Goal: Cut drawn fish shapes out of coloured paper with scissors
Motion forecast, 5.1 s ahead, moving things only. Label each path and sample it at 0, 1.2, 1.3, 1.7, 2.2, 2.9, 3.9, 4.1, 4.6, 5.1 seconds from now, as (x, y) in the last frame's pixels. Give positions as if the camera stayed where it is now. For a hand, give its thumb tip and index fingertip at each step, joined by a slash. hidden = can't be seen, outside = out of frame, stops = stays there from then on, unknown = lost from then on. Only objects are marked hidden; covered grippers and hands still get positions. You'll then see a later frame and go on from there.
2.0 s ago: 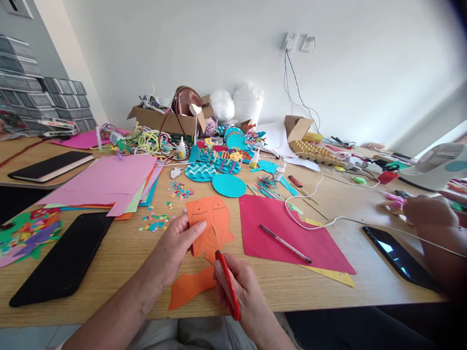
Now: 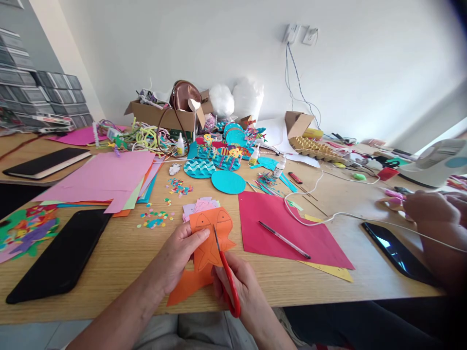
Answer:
red-handled scissors: (226, 270) (227, 267) (226, 267) (225, 263) (240, 247) (241, 250) (241, 256) (241, 257) (258, 259) (258, 259)
orange paper piece with drawn fish: (204, 240) (206, 248) (205, 248) (205, 249) (193, 234) (214, 228) (199, 217) stops
orange paper piece with drawn fish: (223, 230) (222, 233) (221, 231) (219, 229) (213, 233) hidden hidden hidden hidden hidden
long orange paper scrap: (191, 283) (191, 283) (191, 283) (191, 283) (191, 283) (191, 283) (191, 283) (211, 257) (217, 223) (179, 177)
left hand: (216, 230)/(221, 225) (218, 240)/(222, 236) (218, 239)/(222, 236) (220, 242)/(219, 242) (202, 225)/(205, 230) (212, 229)/(220, 220) (191, 280)/(204, 278) (196, 269)/(206, 272) (201, 234)/(201, 233) (187, 184)/(178, 184)
right hand: (214, 257)/(218, 282) (215, 253)/(218, 274) (215, 253)/(219, 274) (215, 249)/(220, 272) (230, 234)/(232, 253) (228, 242)/(236, 255) (227, 255)/(235, 262) (225, 256)/(234, 264) (240, 254)/(245, 265) (240, 254)/(244, 264)

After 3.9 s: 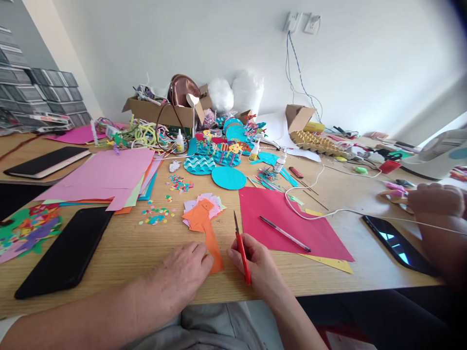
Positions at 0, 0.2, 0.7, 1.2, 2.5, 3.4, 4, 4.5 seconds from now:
red-handled scissors: (242, 250) (242, 251) (259, 253) (259, 253) (294, 174) (291, 210) (286, 230) (308, 234)
long orange paper scrap: (214, 257) (213, 250) (214, 218) (178, 174) (278, 179) (278, 187) stops
clear ballpoint pen: (285, 233) (285, 233) (285, 233) (285, 233) (285, 233) (285, 233) (285, 233) (299, 222)
left hand: (194, 274)/(206, 272) (198, 263)/(208, 266) (202, 229)/(202, 228) (187, 180)/(178, 180) (234, 247)/(252, 238) (247, 224)/(241, 210) (255, 219)/(255, 214) (274, 207)/(275, 210)
right hand: (228, 250)/(236, 256) (227, 250)/(235, 258) (241, 248)/(246, 259) (241, 248)/(245, 258) (285, 175)/(287, 173) (289, 214)/(291, 214) (288, 233)/(288, 234) (301, 233)/(303, 234)

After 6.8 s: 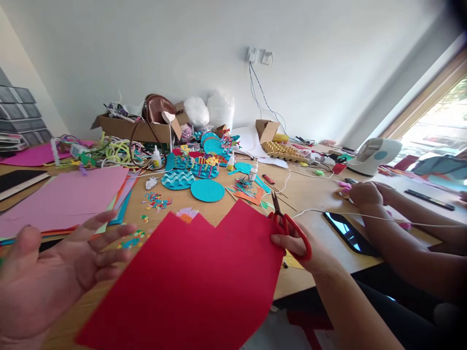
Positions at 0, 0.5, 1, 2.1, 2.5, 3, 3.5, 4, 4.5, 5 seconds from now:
red-handled scissors: (287, 227) (242, 191) (246, 188) (218, 315) (210, 312) (208, 312) (207, 317) (206, 307) (206, 307) (210, 309)
large red paper sheet: (201, 282) (221, 277) (225, 252) (227, 250) (221, 246) (222, 246) (218, 245) stops
right hand: (269, 236)/(271, 232) (237, 209)/(240, 201) (232, 189)/(238, 198) (218, 292)/(184, 330) (214, 286)/(189, 324) (210, 287)/(188, 323) (209, 291)/(183, 333) (208, 284)/(187, 318) (208, 287)/(189, 313) (208, 289)/(194, 311)

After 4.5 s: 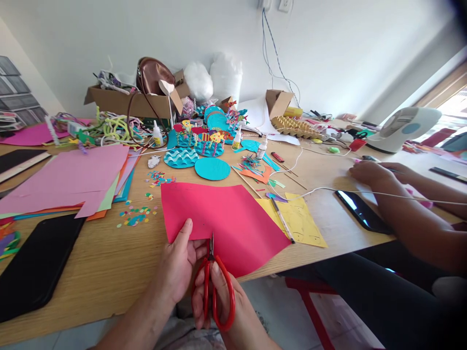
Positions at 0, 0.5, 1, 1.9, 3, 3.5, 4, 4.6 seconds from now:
red-handled scissors: (213, 278) (217, 280) (222, 282) (221, 272) (222, 263) (224, 256) (223, 251) (221, 241)
large red paper sheet: (224, 224) (224, 223) (229, 227) (232, 230) (237, 234) (240, 237) (241, 239) (243, 240)
left hand: (197, 220)/(204, 214) (200, 223)/(204, 213) (202, 227)/(203, 222) (203, 226)/(205, 224) (205, 229)/(207, 225) (202, 234)/(202, 237) (200, 240)/(204, 240) (198, 239)/(204, 247)
right hand: (214, 260)/(196, 282) (215, 262)/(201, 281) (221, 261)/(203, 287) (221, 255)/(205, 279) (219, 246)/(206, 270) (219, 240)/(206, 264) (220, 234)/(208, 260) (218, 226)/(208, 254)

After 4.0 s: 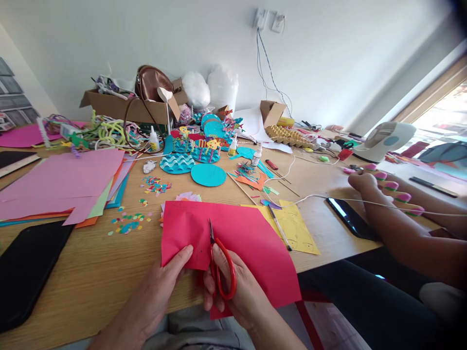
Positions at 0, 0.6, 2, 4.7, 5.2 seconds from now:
red-handled scissors: (219, 260) (216, 249) (208, 224) hidden hidden
large red paper sheet: (237, 247) (239, 247) (249, 232) (50, 144) (52, 182)
small red paper rectangle: hidden hidden (175, 230) (164, 238) (164, 238)
left hand: (196, 248)/(200, 248) (193, 247)/(199, 255) (179, 241)/(178, 239) (26, 153)/(46, 139) (39, 189)/(48, 191)
right hand: (216, 242)/(204, 269) (214, 233)/(204, 262) (207, 211)/(200, 233) unknown

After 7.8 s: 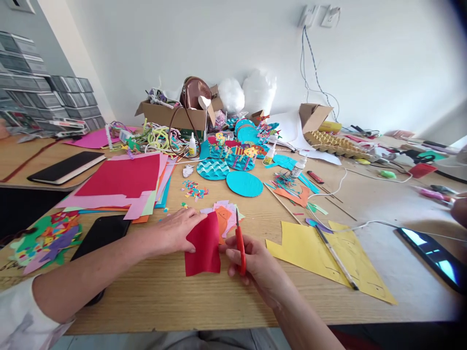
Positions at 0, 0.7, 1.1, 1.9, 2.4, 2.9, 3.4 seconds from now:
red-handled scissors: (240, 243) (230, 240) (229, 245) (281, 236) (332, 237) (333, 243) (329, 241)
small red paper rectangle: (203, 246) (199, 246) (199, 250) (244, 228) (271, 217) (274, 223) (272, 225)
left hand: (192, 248)/(206, 218) (196, 247)/(207, 235) (199, 230)/(203, 235) (224, 211)/(226, 221) (188, 219)/(198, 218) (187, 246)/(197, 227) (194, 242)/(204, 225)
right hand: (223, 248)/(227, 245) (214, 245)/(219, 241) (209, 254)/(219, 243) (256, 237)/(265, 231) (300, 230)/(309, 229) (301, 237)/(310, 239) (299, 237)/(305, 237)

